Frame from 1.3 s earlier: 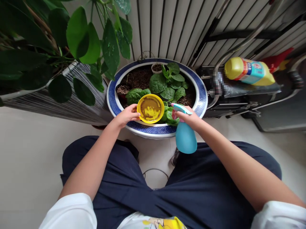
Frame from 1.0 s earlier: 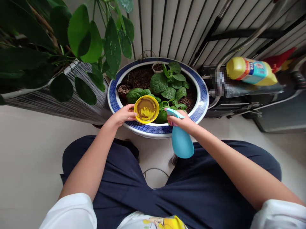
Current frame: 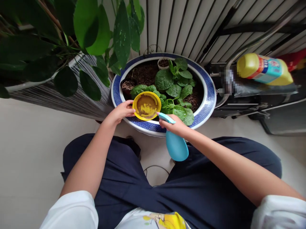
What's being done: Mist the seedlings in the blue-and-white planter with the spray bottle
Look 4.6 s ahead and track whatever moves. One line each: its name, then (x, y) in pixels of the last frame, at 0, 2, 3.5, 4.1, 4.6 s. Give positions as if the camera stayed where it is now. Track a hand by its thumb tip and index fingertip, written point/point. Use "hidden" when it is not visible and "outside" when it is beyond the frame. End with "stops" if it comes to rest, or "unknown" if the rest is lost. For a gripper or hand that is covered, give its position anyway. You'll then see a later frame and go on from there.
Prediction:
small yellow plastic dish: (147, 106) (147, 74) stops
blue spray bottle with pink nozzle: (176, 141) (182, 139) (173, 136) stops
left hand: (137, 111)/(137, 103) (146, 76)/(144, 72) (178, 143)/(170, 130) stops
right hand: (160, 122)/(162, 126) (164, 122)/(165, 124) (166, 115)/(163, 110) (163, 116)/(163, 116) (162, 117)/(162, 120)

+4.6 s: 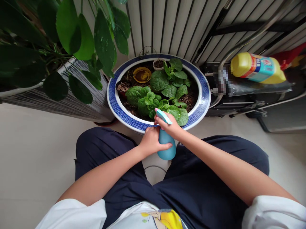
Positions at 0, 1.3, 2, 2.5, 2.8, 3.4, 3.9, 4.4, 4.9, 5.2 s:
blue spray bottle with pink nozzle: (166, 139) (166, 141) (164, 141) (154, 127) (160, 139) (152, 142) stops
left hand: (171, 144)/(164, 130) (170, 143)/(164, 131) (165, 134)/(165, 129) (155, 114)/(148, 109) (169, 123)/(164, 113) (164, 123)/(163, 121) (164, 124)/(163, 122) (161, 127)/(162, 125) stops
right hand: (155, 118)/(156, 121) (156, 119)/(155, 120) (151, 126)/(151, 121) (152, 140)/(154, 122) (156, 146)/(163, 135) (146, 151)/(155, 143) (144, 151)/(153, 142) stops

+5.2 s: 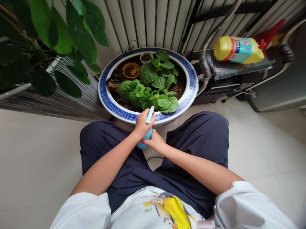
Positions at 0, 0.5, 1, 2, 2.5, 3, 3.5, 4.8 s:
blue spray bottle with pink nozzle: (146, 132) (147, 133) (149, 131) (160, 131) (158, 135) (162, 133) (163, 131) (163, 130)
left hand: (154, 115)/(155, 114) (157, 117)/(157, 116) (158, 115)/(158, 117) (168, 109)/(169, 111) (171, 117)/(170, 114) (174, 117)/(172, 119) (174, 117)/(173, 118) (170, 114)/(173, 113)
right hand: (140, 141)/(148, 133) (140, 141)/(148, 132) (144, 137)/(151, 130) (154, 133)/(160, 128) (158, 132)/(159, 129) (164, 127)/(162, 123) stops

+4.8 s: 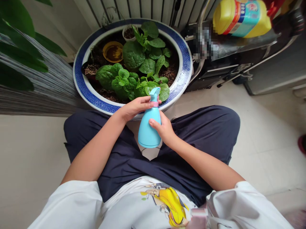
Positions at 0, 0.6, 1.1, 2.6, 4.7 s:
blue spray bottle with pink nozzle: (151, 123) (156, 116) (163, 105) (168, 124) (127, 148)
left hand: (157, 105)/(161, 103) (157, 115)/(165, 101) (158, 117)/(161, 102) (164, 143)/(162, 118) (118, 173)/(120, 130)
right hand: (149, 119)/(150, 115) (159, 111)/(156, 108) (165, 105)/(168, 93) (173, 102)/(173, 97) (86, 108)/(64, 72)

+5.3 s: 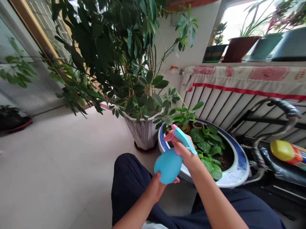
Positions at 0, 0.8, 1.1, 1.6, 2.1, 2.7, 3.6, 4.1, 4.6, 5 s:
blue spray bottle with pink nozzle: (172, 160) (166, 153) (170, 157) (193, 181) (200, 197) (194, 193) (199, 197) (196, 200) (187, 183) (178, 170)
left hand: (158, 170)/(173, 170) (152, 160)/(162, 158) (155, 162)/(164, 159) (175, 176)/(195, 191) (186, 189)/(204, 211) (182, 185)/(191, 198) (208, 189)/(204, 175) (201, 185)/(202, 185) (190, 170)/(190, 169) (183, 163)/(179, 154)
right hand: (171, 139)/(166, 141) (170, 130)/(165, 132) (175, 134)/(169, 135) (197, 164)/(199, 154) (205, 175)/(204, 176) (195, 205)/(193, 187) (189, 208)/(197, 190) (187, 211)/(193, 194) (180, 199)/(187, 177) (173, 187)/(181, 161)

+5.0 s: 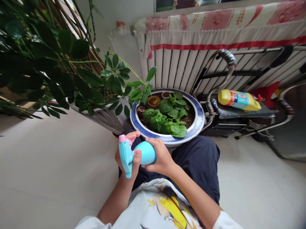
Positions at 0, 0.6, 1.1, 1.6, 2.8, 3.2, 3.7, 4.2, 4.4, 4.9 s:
blue spray bottle with pink nozzle: (140, 153) (151, 156) (170, 164) (137, 155) hidden (75, 130) (145, 135) (154, 143) (160, 138) (162, 134)
left hand: (139, 148)/(135, 139) (150, 146)/(152, 142) (173, 153)/(174, 151) (131, 147)/(130, 147) unknown
right hand: (143, 165)/(145, 141) (149, 169)/(154, 147) (164, 173)/(169, 158) (143, 166)/(142, 143) (133, 174)/(127, 176) (137, 170)/(131, 171) (143, 167)/(138, 168) (163, 152)/(160, 152) (162, 145)/(165, 137) (158, 131)/(159, 119)

